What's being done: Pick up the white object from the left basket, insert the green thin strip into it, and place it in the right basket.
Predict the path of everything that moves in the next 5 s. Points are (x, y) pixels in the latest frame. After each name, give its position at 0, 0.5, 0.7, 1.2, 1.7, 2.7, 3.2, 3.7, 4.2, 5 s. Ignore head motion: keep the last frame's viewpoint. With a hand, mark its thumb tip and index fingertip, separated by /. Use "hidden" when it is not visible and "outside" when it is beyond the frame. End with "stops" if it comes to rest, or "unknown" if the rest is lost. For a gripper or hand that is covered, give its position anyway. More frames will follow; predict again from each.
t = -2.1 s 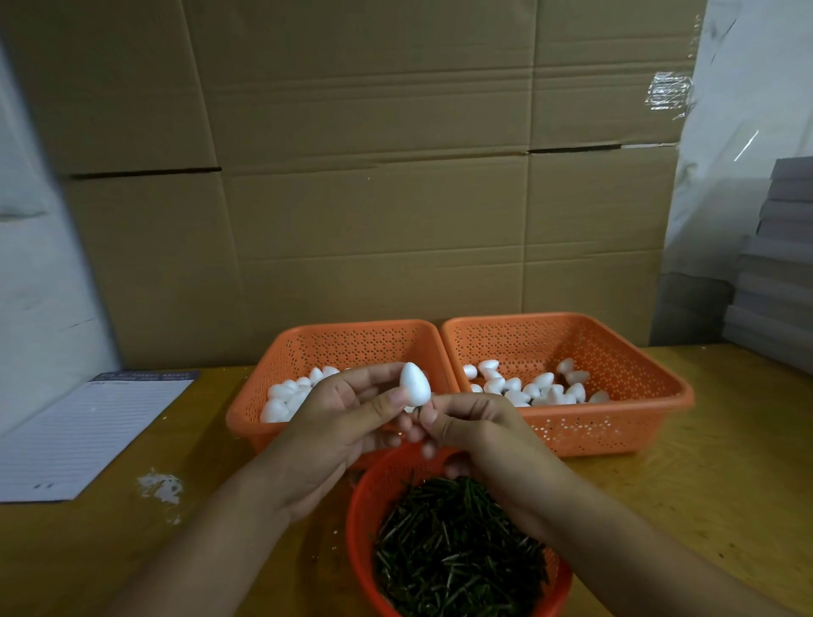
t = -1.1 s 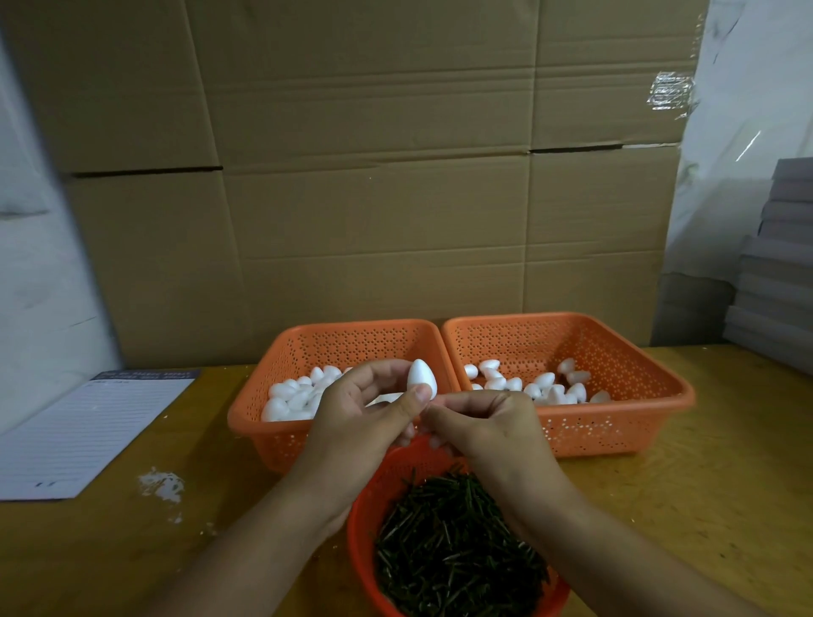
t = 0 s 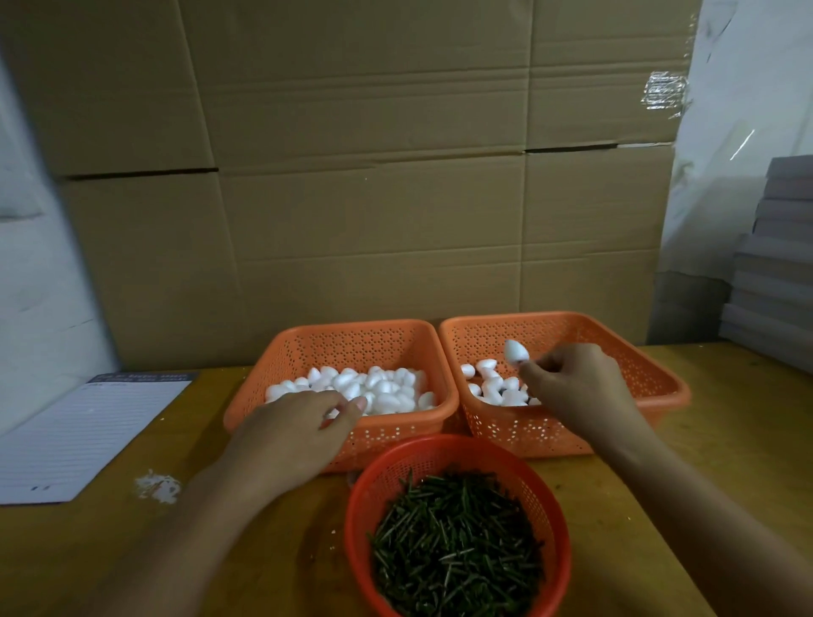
white foam bud: hidden hidden hidden hidden hidden (336, 409) (367, 390) (401, 394) (401, 407) (398, 388)
left hand: (361, 395)/(352, 422) (359, 399)/(339, 425) (356, 400)/(342, 409) (329, 391)/(312, 410) (330, 390)/(299, 434) (348, 431)/(351, 406) (374, 408)/(388, 343) (416, 413)/(416, 374) (403, 429)/(404, 397) (402, 407)/(405, 376)
right hand: (523, 361)/(535, 392) (446, 418)/(457, 442) (432, 474)/(437, 481) (434, 497)/(427, 485) (431, 496)/(425, 483) (433, 505)/(420, 474) (432, 501)/(419, 471) (431, 500)/(418, 471) (432, 499)/(418, 473) (469, 502)/(426, 489)

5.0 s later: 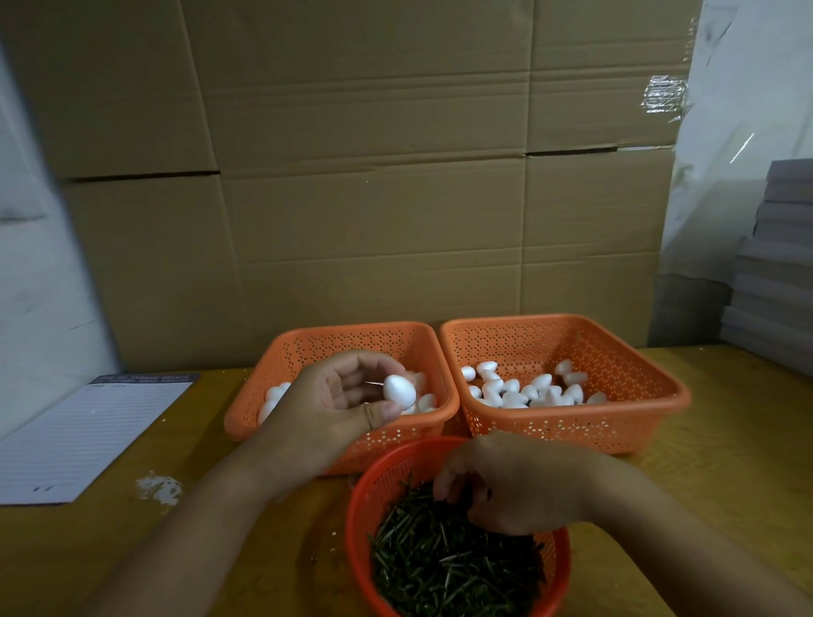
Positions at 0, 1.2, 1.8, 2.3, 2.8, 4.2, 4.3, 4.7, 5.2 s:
thin green strip: hidden hidden (435, 434) (439, 432) (423, 403) (427, 394) (428, 395) (427, 398) (427, 402)
left hand: (403, 409)/(405, 378) (394, 377)/(402, 360) (393, 378)/(398, 358) (403, 393)/(391, 369) (407, 393)/(409, 369) (408, 408)/(407, 384) (408, 411)/(407, 385) (410, 413)/(409, 386) (413, 415)/(410, 391)
right hand: (469, 504)/(427, 491) (448, 479)/(429, 487) (430, 454)/(429, 453) (433, 449)/(423, 447) (440, 400)/(433, 406) (443, 391)/(436, 397) (442, 390)/(436, 402) (435, 391)/(430, 404) (434, 394)/(427, 407)

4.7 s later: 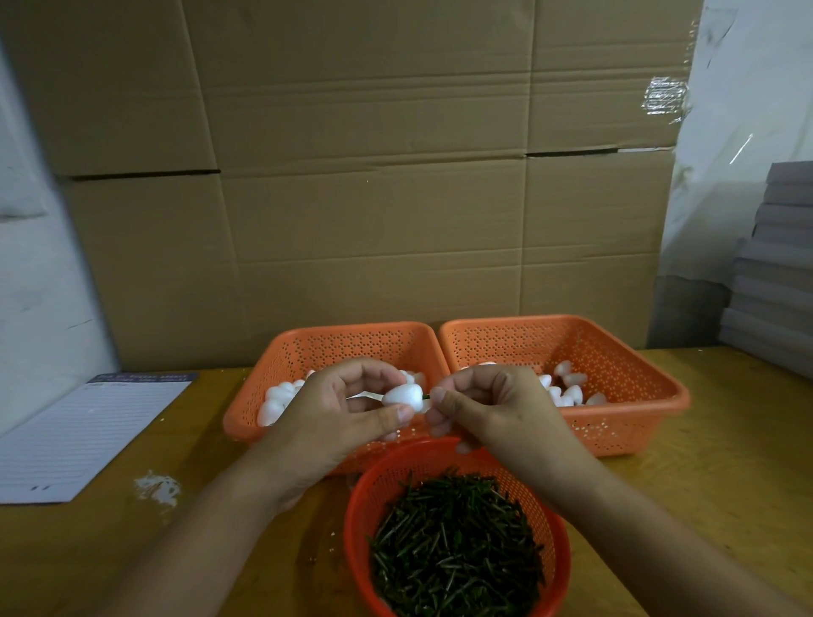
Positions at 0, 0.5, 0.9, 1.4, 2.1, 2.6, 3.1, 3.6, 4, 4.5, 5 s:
white foam bud: (404, 397) (405, 400) (404, 401) (410, 390) (412, 387) (413, 385) (413, 385) (412, 387) (407, 377) (411, 376) (484, 322)
thin green strip: (427, 398) (427, 402) hidden hidden hidden (414, 411) (415, 410) (413, 413) (438, 390) (466, 364) (490, 341)
left hand: (410, 413)/(408, 386) (413, 415)/(410, 392) (411, 415)/(409, 392) (408, 402)/(406, 373) (410, 399)/(417, 375) (408, 393)/(421, 370) (414, 401)/(421, 373) (404, 401)/(422, 377) (404, 393)/(414, 362) (413, 392)/(417, 363) (365, 378)/(376, 382)
right hand: (435, 392)/(430, 404) (434, 394)/(426, 407) (430, 395)/(422, 410) (416, 420)/(407, 432) (415, 415)/(405, 435) (413, 412)/(403, 438) (415, 412)/(405, 436) (407, 418)/(400, 440) (410, 408)/(399, 423) (414, 406)/(406, 422) (496, 342)/(487, 372)

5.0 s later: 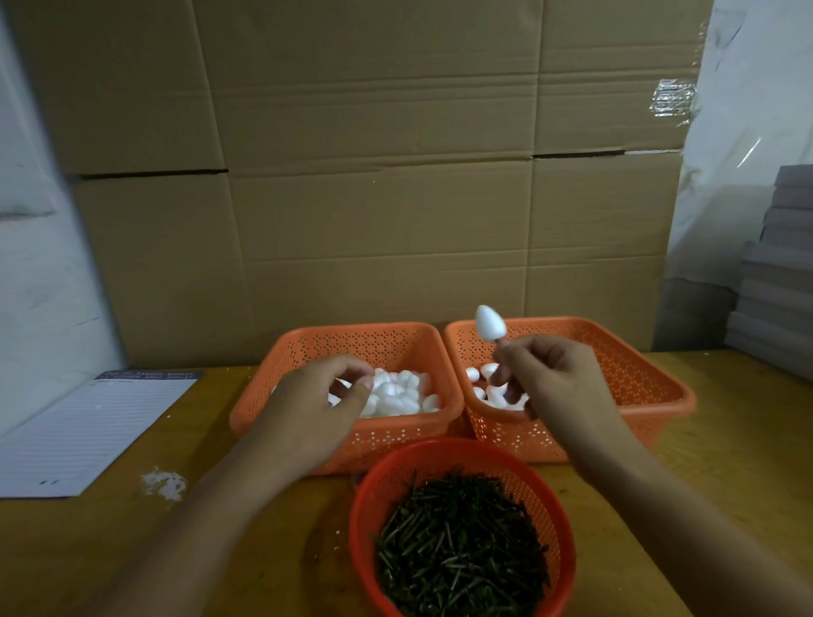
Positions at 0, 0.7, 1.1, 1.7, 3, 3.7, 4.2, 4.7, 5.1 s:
left hand: (371, 377)/(382, 381) (348, 395)/(341, 381) (369, 407)/(363, 416) (371, 404)/(371, 390) (372, 448)/(350, 402) (367, 443)/(339, 409) (370, 444)/(334, 447) (345, 397)/(356, 385) (376, 381)/(397, 369)
right hand: (502, 343)/(493, 373) (445, 428)/(439, 441) (424, 513)/(412, 504) (421, 504)/(415, 504) (419, 506)/(414, 506) (420, 507)/(414, 507) (419, 504)/(415, 507) (420, 505)/(413, 504) (420, 527)/(405, 499)

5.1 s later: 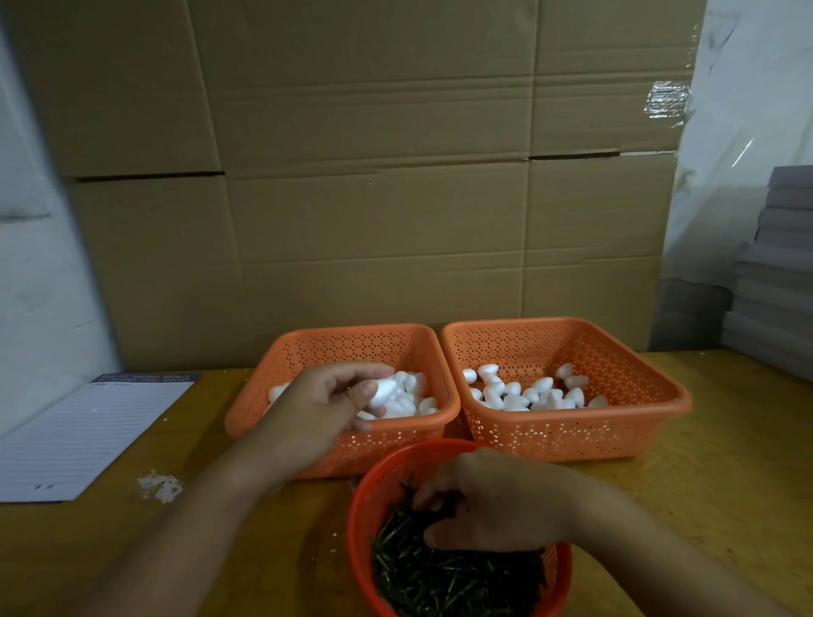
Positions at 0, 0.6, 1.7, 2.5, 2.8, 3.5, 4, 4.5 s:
white foam bud: (380, 391) (391, 403) (394, 400) (388, 390) (394, 394) (402, 405) (399, 401) (393, 386)
left hand: (373, 383)/(394, 370) (399, 416)/(408, 390) (410, 416)/(406, 387) (382, 351)/(417, 384) (397, 377)/(415, 376) (412, 428)/(418, 393) (409, 422)/(415, 389) (406, 396)/(411, 375)
right hand: (417, 528)/(401, 501) (435, 534)/(416, 521) (431, 538)/(411, 509) (424, 536)/(408, 509) (422, 533)/(406, 506) (424, 531)/(408, 512) (434, 485)/(413, 489) (431, 433)/(433, 427)

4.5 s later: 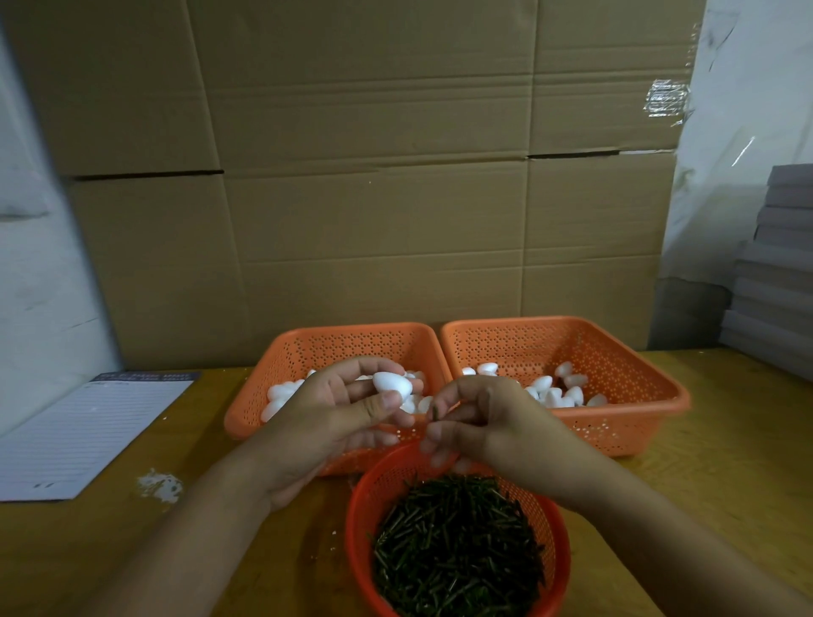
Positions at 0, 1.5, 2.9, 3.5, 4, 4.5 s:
white foam bud: (393, 384) (401, 394) (414, 391) stops
thin green strip: (432, 417) (428, 393) hidden hidden (414, 418) (414, 412)
left hand: (406, 394)/(411, 373) (410, 406)/(405, 385) (427, 397)/(414, 374) (409, 392)/(421, 368) (402, 397)/(426, 382) (401, 389)/(426, 374)
right hand: (431, 432)/(432, 425) (439, 392)/(429, 402) (409, 424)/(408, 432) (410, 421)/(404, 443) (406, 425)/(396, 438) (408, 418)/(400, 435)

